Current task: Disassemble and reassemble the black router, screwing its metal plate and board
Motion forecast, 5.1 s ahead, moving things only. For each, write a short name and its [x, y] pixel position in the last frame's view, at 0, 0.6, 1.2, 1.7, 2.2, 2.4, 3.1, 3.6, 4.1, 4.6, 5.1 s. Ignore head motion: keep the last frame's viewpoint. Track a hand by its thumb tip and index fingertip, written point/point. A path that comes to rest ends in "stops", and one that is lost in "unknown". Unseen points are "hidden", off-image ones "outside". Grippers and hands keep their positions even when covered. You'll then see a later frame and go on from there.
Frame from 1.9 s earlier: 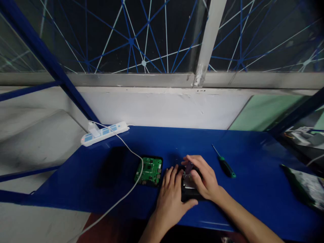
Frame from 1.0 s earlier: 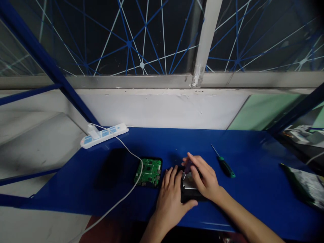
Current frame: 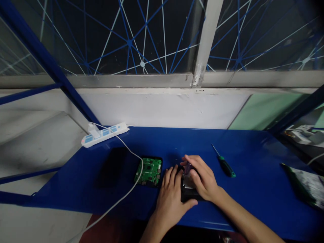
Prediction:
small purple and red screwdriver: [187, 168] [186, 167] [184, 170] [184, 168] [182, 168] [184, 168] [211, 151] [213, 159] [216, 155] stops
black router cover with metal plate and label: [191, 186] [190, 185] [190, 186] [190, 186] [189, 186] [190, 186] [192, 184] [193, 183] [193, 183] [213, 187] [221, 186]
left hand: [193, 201]/[184, 170] [194, 203]/[184, 171] [195, 203]/[185, 172] [195, 203]/[185, 169] [195, 204]/[184, 171] [195, 205]/[183, 171] [193, 201]/[182, 170] [193, 201]/[182, 170] [191, 199]/[182, 170] [219, 210]/[202, 173] [223, 208]/[205, 171]
right hand: [192, 172]/[185, 157] [190, 172]/[185, 161] [186, 175]/[185, 163] [190, 171]/[185, 156] [186, 171]/[182, 161] [184, 170]/[183, 161] [206, 141]/[206, 136] [209, 146]/[209, 144] [218, 144]/[221, 141] [225, 143]/[226, 142] [225, 143]/[226, 141]

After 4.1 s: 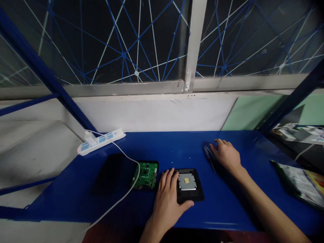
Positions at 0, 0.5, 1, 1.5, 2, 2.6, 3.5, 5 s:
black router cover with metal plate and label: [188, 184] [208, 187] [215, 186] [213, 191] stops
green circuit board: [145, 175] [145, 175] [145, 175] [146, 172] [157, 178] [178, 175] stops
black router shell tray: [145, 178] [145, 178] [145, 178] [146, 174] [157, 181] [178, 177] stops
left hand: [188, 201]/[178, 172] [215, 210]/[197, 174] [218, 208]/[201, 172] [160, 194]/[155, 178] [169, 209]/[164, 185] [197, 213]/[187, 184] [177, 198]/[175, 157] [178, 198]/[175, 160]
right hand: [212, 145]/[215, 142] [218, 144]/[219, 143] [218, 144]/[219, 142] [216, 145]/[217, 142] [215, 145]/[217, 143] [215, 145]/[216, 143] [190, 191]/[187, 166] [194, 185]/[186, 169]

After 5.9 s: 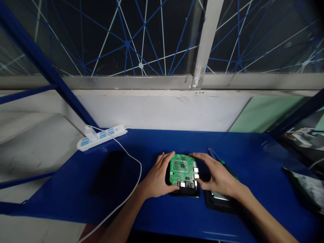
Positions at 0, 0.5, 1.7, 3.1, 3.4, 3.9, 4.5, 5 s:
green circuit board: [183, 171] [183, 170] [183, 167] [184, 168] [183, 161] [183, 165] stops
left hand: [176, 189]/[175, 153] [176, 187]/[175, 152] [176, 183]/[176, 151] [188, 195]/[177, 150] [180, 178]/[169, 145] [175, 178]/[175, 147] [175, 179]/[177, 150] [176, 178]/[177, 150]
right hand: [200, 178]/[192, 156] [199, 178]/[191, 156] [192, 182]/[191, 152] [186, 192]/[193, 151] [190, 179]/[199, 145] [192, 181]/[195, 147] stops

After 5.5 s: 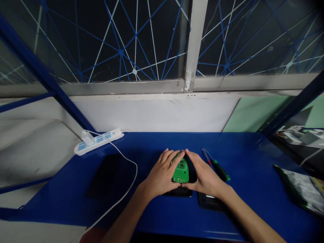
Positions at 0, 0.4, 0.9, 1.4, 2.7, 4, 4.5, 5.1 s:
green circuit board: [180, 169] [189, 170] [179, 169] [172, 170] [172, 173] [173, 178] [174, 180] [174, 181]
black router shell tray: [179, 191] [179, 191] [179, 191] [179, 191] [179, 191] [175, 184] stops
left hand: [180, 184]/[185, 153] [186, 191]/[176, 149] [174, 187]/[167, 150] [169, 186]/[164, 152] [167, 190]/[166, 155] [169, 202]/[168, 161] [170, 203]/[170, 164] [170, 204]/[171, 174]
right hand: [184, 185]/[186, 150] [183, 194]/[187, 150] [183, 188]/[186, 150] [183, 188]/[182, 153] [191, 181]/[185, 154] [192, 186]/[185, 165] [189, 184]/[181, 163] [188, 180]/[181, 163]

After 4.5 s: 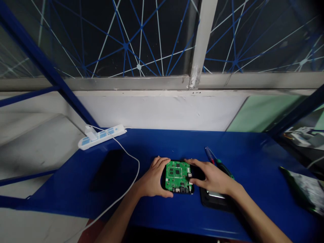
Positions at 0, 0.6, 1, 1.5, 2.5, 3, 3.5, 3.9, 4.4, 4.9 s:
black router cover with metal plate and label: [216, 196] [216, 196] [216, 196] [214, 191] [211, 205] [176, 170] [176, 162] stops
green circuit board: [179, 177] [179, 178] [174, 186] stops
black router shell tray: [179, 180] [179, 179] [174, 188] stops
left hand: [172, 198]/[172, 161] [172, 200]/[173, 171] [172, 199]/[173, 171] [172, 200]/[174, 170] [173, 202]/[173, 165] [178, 190]/[172, 148] [176, 181]/[173, 146] [174, 183]/[173, 150] [175, 182]/[175, 151] [175, 183]/[176, 152]
right hand: [192, 181]/[184, 160] [191, 177]/[183, 160] [193, 169]/[188, 155] [223, 198]/[216, 168] [227, 225]/[215, 177] [188, 185]/[188, 148] [183, 179]/[184, 147] [185, 184]/[185, 149] [185, 180]/[186, 148] [184, 183]/[187, 148]

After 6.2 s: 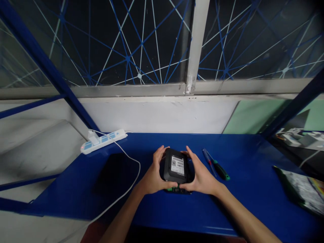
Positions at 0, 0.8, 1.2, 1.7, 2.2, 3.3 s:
black router cover with metal plate and label: [176, 166] [178, 168] [178, 170] [178, 175] stops
left hand: [178, 186]/[163, 147] [172, 187]/[172, 151] [172, 190]/[172, 153] [172, 200]/[175, 161] [174, 201]/[175, 163] [176, 199]/[177, 166]
right hand: [180, 188]/[187, 147] [185, 185]/[190, 146] [186, 188]/[189, 147] [186, 198]/[183, 154] [185, 199]/[183, 154] [184, 197]/[180, 160]

